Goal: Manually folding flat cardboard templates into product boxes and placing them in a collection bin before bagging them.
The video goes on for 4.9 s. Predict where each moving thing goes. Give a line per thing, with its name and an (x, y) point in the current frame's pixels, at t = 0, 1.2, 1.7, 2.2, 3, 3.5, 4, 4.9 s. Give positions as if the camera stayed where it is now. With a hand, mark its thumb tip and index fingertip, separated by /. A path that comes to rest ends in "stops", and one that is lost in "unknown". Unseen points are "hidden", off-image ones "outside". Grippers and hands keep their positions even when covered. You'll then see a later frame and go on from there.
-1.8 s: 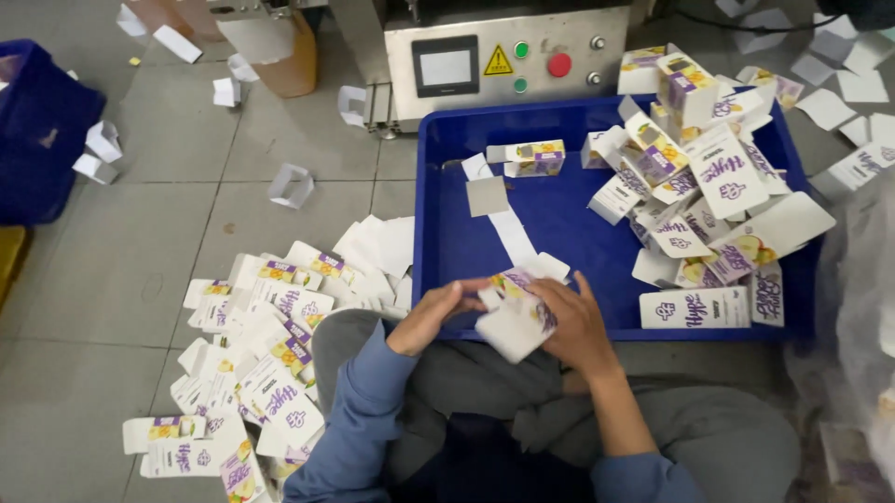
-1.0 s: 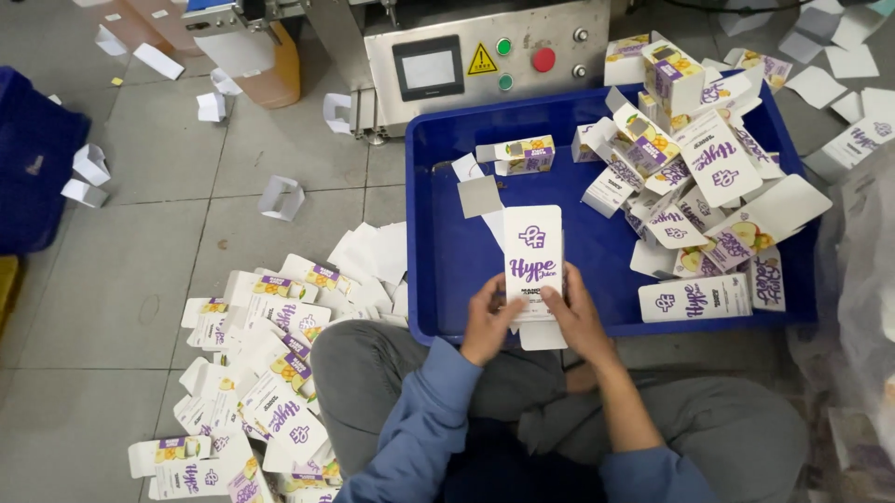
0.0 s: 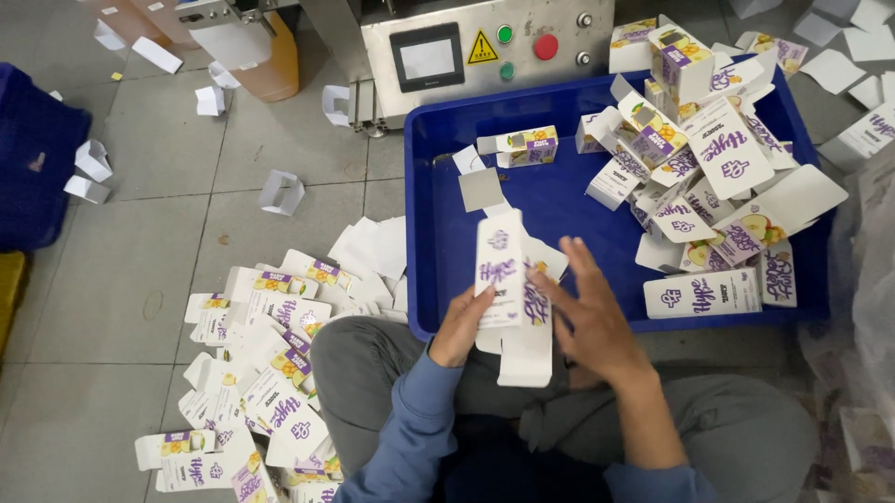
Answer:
white and purple Hype juice carton: (513, 296) (535, 330) (536, 325) (524, 352) (521, 356) (518, 361) (514, 361) (524, 346)
left hand: (486, 285)/(501, 287) (528, 334)/(499, 277) (543, 334)/(502, 267) (523, 325)/(517, 306) (528, 330)/(490, 274) (533, 337)/(503, 280) (514, 323)/(504, 289) (546, 366)/(493, 280)
right hand: (558, 311)/(534, 273) (566, 287)/(556, 292) (589, 280)/(576, 255) (544, 312)/(546, 302) (548, 308)/(544, 294) (542, 315)/(543, 315) (530, 330)/(528, 299) (528, 319)/(537, 304)

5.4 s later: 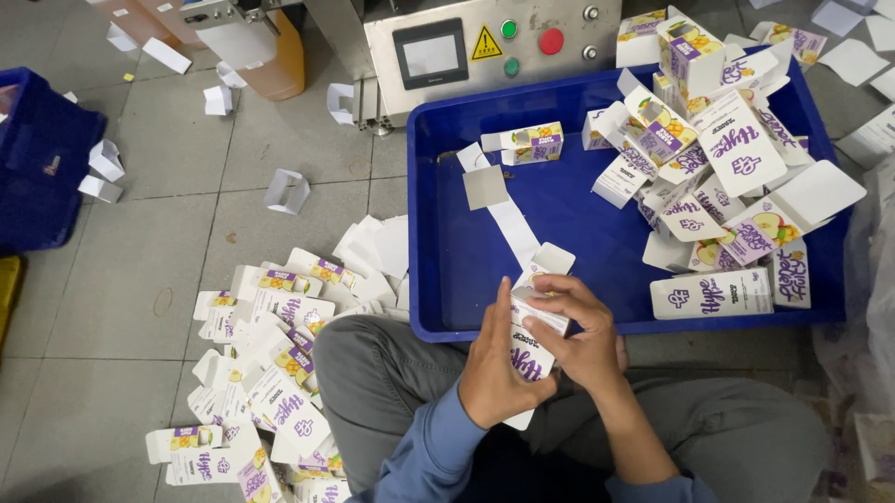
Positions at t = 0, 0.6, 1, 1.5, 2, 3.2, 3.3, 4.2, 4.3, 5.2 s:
white and purple Hype juice carton: (531, 352) (527, 343) (471, 278) (482, 276) (467, 281) stops
white and purple Hype juice carton: (282, 292) (282, 292) (282, 292) (282, 292) (282, 292) (289, 276) (284, 259) (516, 328) (510, 326) (515, 303)
left hand: (549, 375)/(505, 282) (548, 368)/(497, 276) (475, 274)/(428, 236) (496, 262)/(461, 225) (512, 347)/(531, 361) (274, 273)/(244, 259) (268, 257)/(238, 238) (512, 341)/(509, 291) (517, 340)/(522, 319) (486, 301)/(480, 268)
right hand: (526, 325)/(530, 303) (525, 323)/(533, 287) (604, 271)/(627, 232) (555, 298)/(562, 286) (499, 391)/(500, 311) (543, 295)/(543, 281) (544, 295)/(542, 281) (509, 350)/(520, 305) (504, 348)/(517, 306) (537, 319)/(550, 255)

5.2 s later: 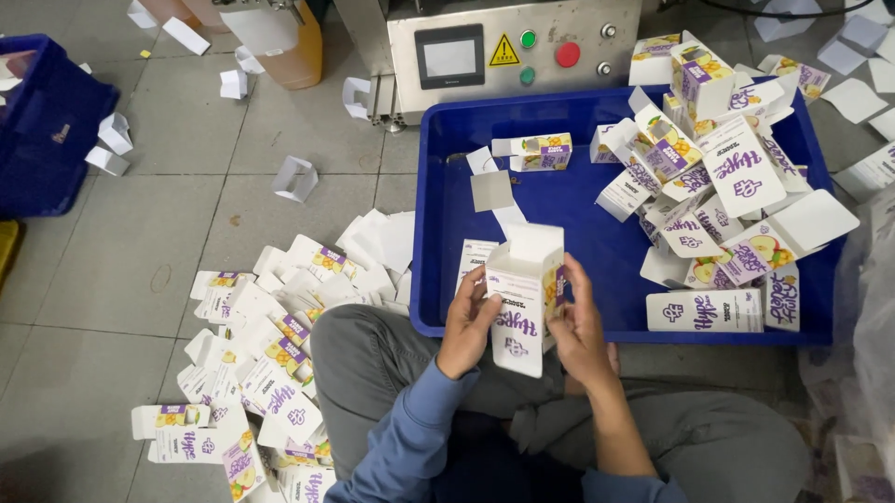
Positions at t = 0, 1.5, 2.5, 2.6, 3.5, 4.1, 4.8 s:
white and purple Hype juice carton: (526, 300) (513, 334) (528, 339) (528, 339) (535, 344) (535, 344) (514, 329)
left hand: (497, 296)/(492, 264) (546, 355)/(478, 262) (536, 362)/(487, 277) (537, 364)/(490, 280) (540, 373)/(503, 286) (538, 372)/(500, 285) (529, 352)/(456, 268)
right hand: (546, 318)/(563, 256) (533, 315)/(573, 278) (557, 312)/(553, 303) (558, 314)/(556, 307) (556, 312)/(545, 300) (556, 313)/(545, 301) (544, 310)/(543, 286)

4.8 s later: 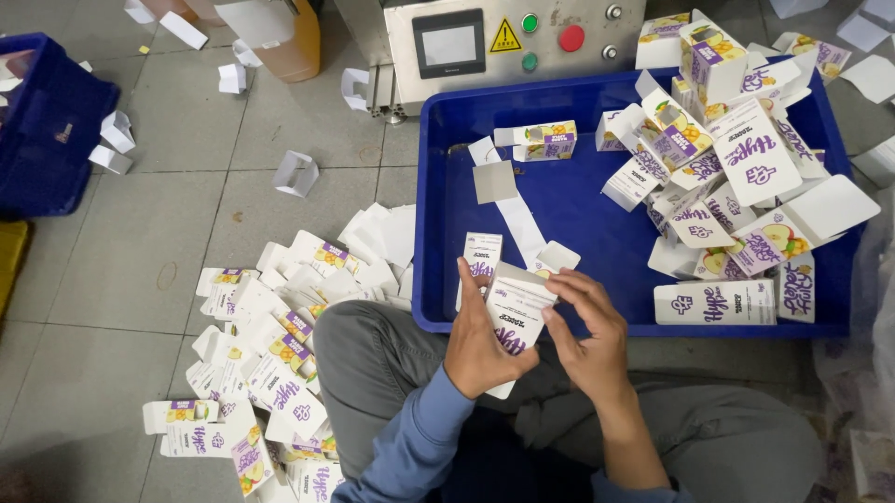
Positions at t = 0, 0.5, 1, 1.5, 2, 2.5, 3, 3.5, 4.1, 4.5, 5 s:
white and purple Hype juice carton: (515, 324) (521, 331) (481, 251) (478, 262) stops
white and purple Hype juice carton: hidden hidden hidden hidden hidden hidden (283, 280) (363, 201) (535, 293) (542, 318) (523, 312)
left hand: (531, 347)/(455, 263) (538, 352)/(467, 264) (484, 241)/(453, 217) (444, 231)/(422, 200) (344, 289)/(308, 274) (304, 274)/(298, 262) (283, 253)/(285, 249) (331, 209)/(335, 192) (499, 310)/(485, 255) (515, 311)/(497, 268) (512, 314)/(488, 250)
right hand: (546, 305)/(545, 280) (539, 315)/(545, 302) (574, 281)/(590, 261) (551, 296)/(560, 284) (560, 297)/(567, 286) (557, 295)/(564, 284) (559, 296)/(567, 285) (545, 304)/(561, 268) (512, 331)/(559, 269) (521, 312)/(546, 293) (543, 308)/(560, 255)

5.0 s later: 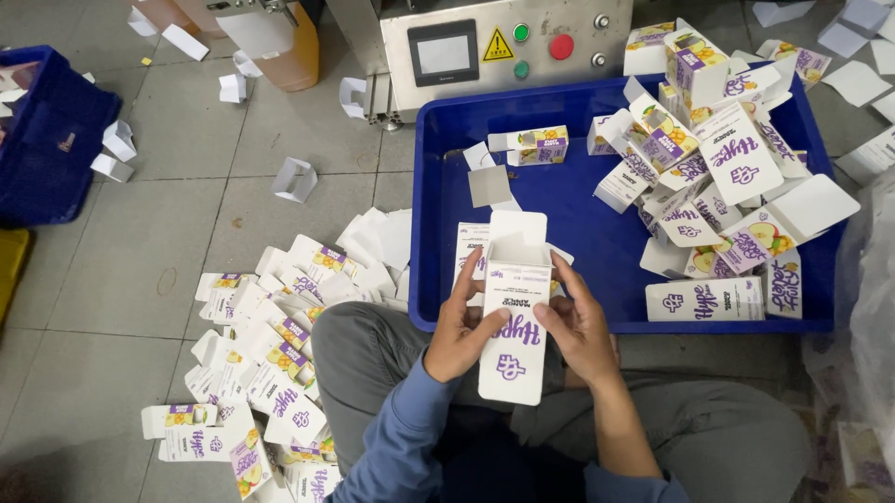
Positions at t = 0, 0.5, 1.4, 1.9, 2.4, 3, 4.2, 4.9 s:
white and purple Hype juice carton: (515, 310) (517, 350) (518, 329) (525, 330) (525, 331) (522, 332) (472, 253) (464, 259)
left hand: (504, 312)/(480, 250) (510, 317)/(512, 298) (552, 365)/(484, 269) (540, 361)/(487, 268) (540, 358)/(481, 271) (537, 362)/(471, 266) (495, 259)/(451, 238) (343, 278)/(319, 258)
right hand: (535, 307)/(551, 255) (536, 320)/(544, 315) (543, 305)/(559, 297) (554, 295)/(549, 285) (551, 300)/(548, 289) (532, 314)/(533, 290) (539, 289)/(560, 263) (540, 295)/(557, 272)

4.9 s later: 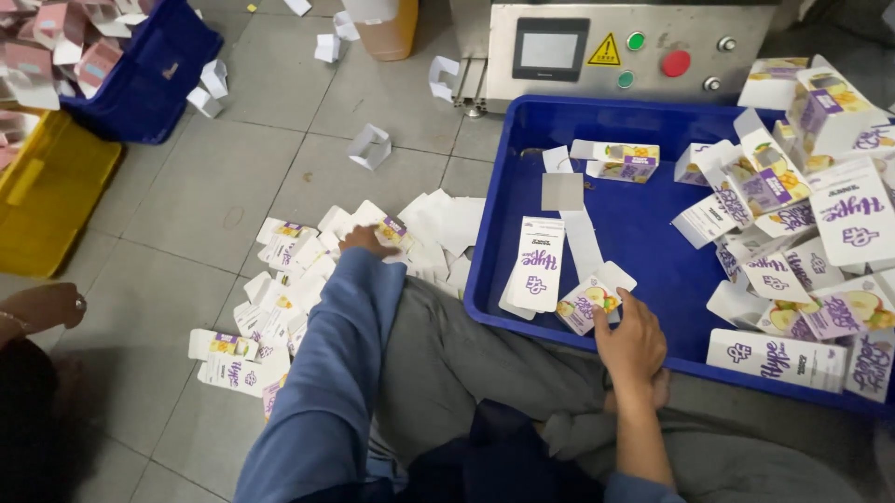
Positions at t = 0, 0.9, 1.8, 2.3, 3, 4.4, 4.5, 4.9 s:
white and purple Hype juice carton: hidden (401, 227) (593, 308) (581, 313) (584, 367) (588, 341) (588, 341) (595, 346)
left hand: (397, 250)/(377, 225) (367, 202)/(365, 197) (572, 341)/(556, 256) (560, 301)/(542, 255) (579, 332)/(586, 313) (593, 376)/(559, 267) stops
right hand: (597, 311)/(619, 292) (600, 313)/(615, 298) (542, 348)/(617, 292) (594, 321)/(632, 273) (618, 323)/(609, 333) (618, 320)/(617, 304) (618, 320)/(615, 305) (605, 331)/(610, 301)

